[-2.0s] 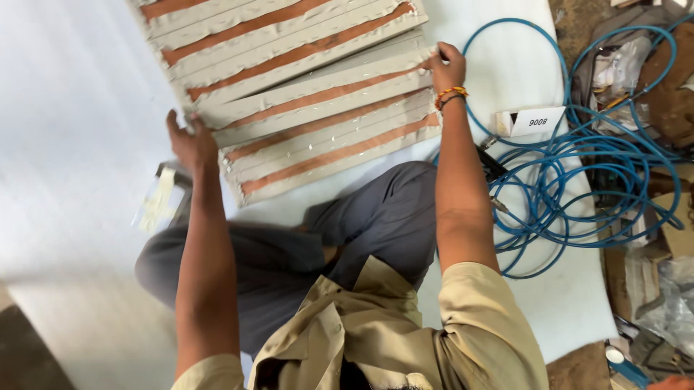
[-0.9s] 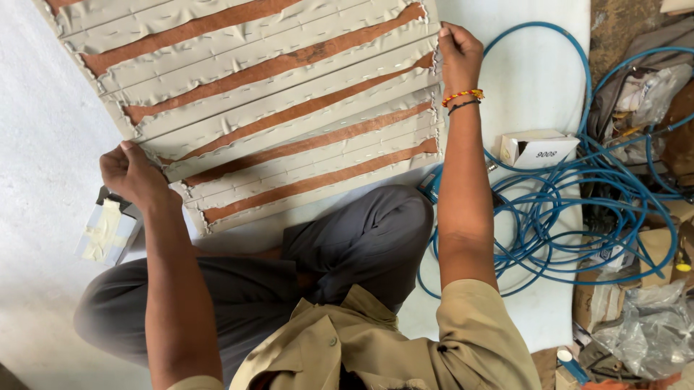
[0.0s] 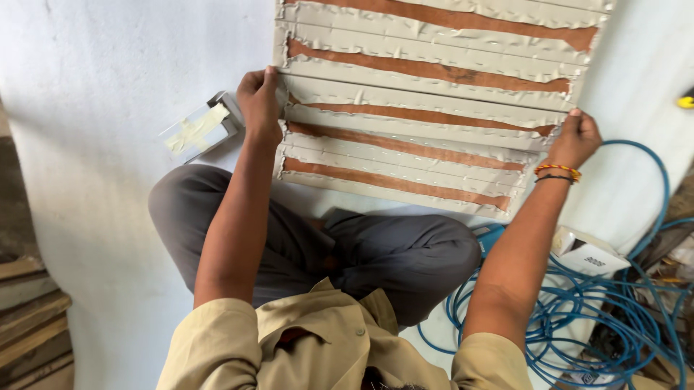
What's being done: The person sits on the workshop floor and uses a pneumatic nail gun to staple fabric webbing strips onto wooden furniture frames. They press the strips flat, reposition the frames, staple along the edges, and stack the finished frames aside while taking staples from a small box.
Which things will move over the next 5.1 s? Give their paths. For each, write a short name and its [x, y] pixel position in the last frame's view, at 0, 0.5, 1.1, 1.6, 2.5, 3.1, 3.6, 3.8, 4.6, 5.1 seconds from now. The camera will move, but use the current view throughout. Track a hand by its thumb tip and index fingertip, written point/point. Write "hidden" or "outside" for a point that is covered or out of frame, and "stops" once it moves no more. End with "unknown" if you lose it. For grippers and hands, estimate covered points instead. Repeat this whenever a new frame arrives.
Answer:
narrow fabric-wrapped wooden slat: [423, 117] [401, 127] [396, 127] [394, 126] [435, 143] [406, 122] [403, 119] stops
left hand: [271, 58]/[277, 67] [276, 73]/[272, 70] [270, 78]/[262, 69] [271, 72]/[258, 60] [467, 144]/[445, 105] [484, 163]/[522, 84] [457, 145]/[508, 87] [458, 142]/[506, 88] [466, 145]/[511, 94] [462, 144]/[509, 95]
right hand: [584, 86]/[573, 90] [565, 120]/[563, 115] [548, 133]/[550, 126] [537, 134]/[545, 126] [602, 174]/[625, 147] [534, 143]/[545, 140] [532, 131]/[538, 132] [532, 132]/[536, 133] [533, 137]/[539, 136] [545, 119]/[548, 120]

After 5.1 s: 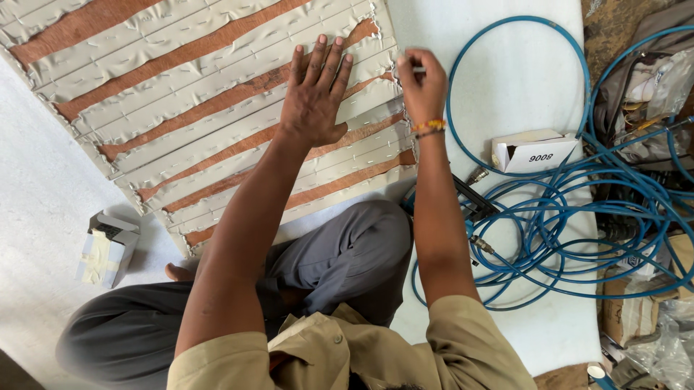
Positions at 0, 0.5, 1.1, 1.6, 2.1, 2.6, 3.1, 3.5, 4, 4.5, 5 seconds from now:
narrow fabric-wrapped wooden slat: [266, 135] [263, 137] [264, 137] [266, 135] [266, 135] [265, 134] [265, 135] [265, 133] [283, 126] [286, 124] [268, 134]
right hand: [395, 55]/[401, 53] [392, 33]/[393, 45] [394, 33]/[394, 45] [395, 28]/[397, 45] [393, 35]/[394, 43] [396, 48]/[394, 34] [394, 53]/[397, 35] [388, 40]/[388, 34] [395, 19]/[400, 30] [397, 15]/[402, 25] [401, 51]/[399, 37]

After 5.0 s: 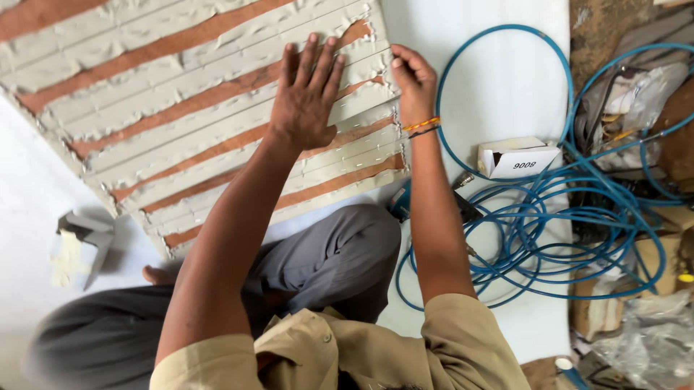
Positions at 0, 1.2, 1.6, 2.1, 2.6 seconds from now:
blue pneumatic staple gun: [410, 202] [410, 202] [418, 198] [440, 206] [469, 83]
left hand: [331, 122]/[338, 53] [316, 120]/[322, 50] [322, 121]/[331, 54] [334, 121]/[338, 53] [335, 115]/[345, 54]
right hand: [392, 54]/[391, 40] [366, 59]/[367, 41] [420, 201]/[433, 195] [435, 233]/[444, 213] [473, 97]/[472, 68]

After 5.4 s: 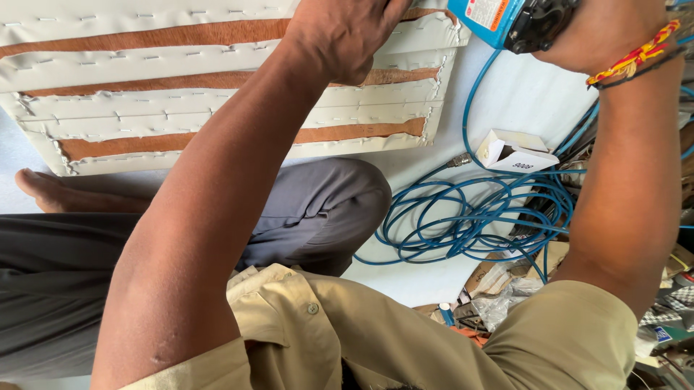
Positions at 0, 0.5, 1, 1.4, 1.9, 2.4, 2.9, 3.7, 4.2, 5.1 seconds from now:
narrow fabric-wrapped wooden slat: hidden hidden [220, 13] [256, 11] [237, 13] [233, 11] [250, 8] [251, 18] [229, 4] outside
blue pneumatic staple gun: hidden hidden [419, 117] [395, 103] [391, 118] stops

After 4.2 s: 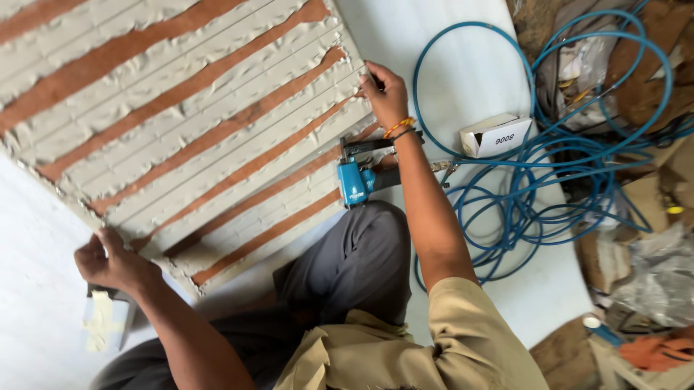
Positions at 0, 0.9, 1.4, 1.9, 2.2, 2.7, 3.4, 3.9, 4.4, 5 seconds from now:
narrow fabric-wrapped wooden slat: [255, 165] [232, 171] [231, 174] [231, 170] [232, 166] [234, 170] [238, 171] [239, 169] [241, 167] [247, 165]
yellow and black screwdriver: hidden hidden hidden [459, 8] [440, 47] [423, 42] [431, 40] [444, 45] [409, 24] [374, 26]
left hand: [103, 230]/[106, 244] [67, 233]/[78, 247] [66, 222]/[75, 246] [74, 219]/[75, 235] [96, 197]/[40, 211] [334, 146]/[318, 67] [332, 143]/[313, 75] [333, 143]/[311, 75] [330, 141]/[312, 75] [328, 147]/[311, 77]
right hand: [360, 73]/[362, 56] [377, 56]/[372, 49] unknown

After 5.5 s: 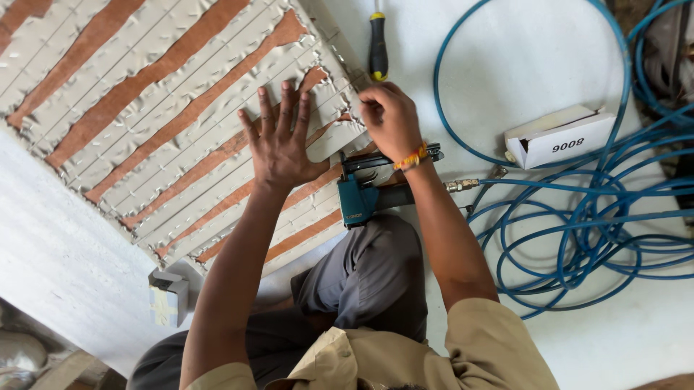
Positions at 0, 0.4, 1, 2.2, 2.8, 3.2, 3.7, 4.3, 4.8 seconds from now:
narrow fabric-wrapped wooden slat: [252, 187] [259, 179] [244, 184] [242, 189] [251, 184] [251, 182] [257, 179] [257, 173] [237, 189]
blue pneumatic staple gun: [376, 190] [376, 190] [376, 190] [376, 190] [376, 190] [376, 190] [376, 190] [390, 164] [223, 198]
left hand: [337, 159]/[304, 92] [292, 172]/[243, 140] [137, 229]/[161, 216] [150, 217]/[176, 219] [148, 208]/[185, 211] [146, 209]/[181, 209] [145, 209]/[174, 208] [147, 207]/[172, 204] [150, 203]/[173, 203]
right hand: [361, 105]/[363, 94] [380, 178]/[389, 173] [217, 233]/[153, 212] [228, 222]/[167, 205] [228, 215]/[168, 204] [230, 217]/[168, 204] [236, 228]/[195, 200] [402, 195]/[397, 168] [241, 219]/[233, 199]

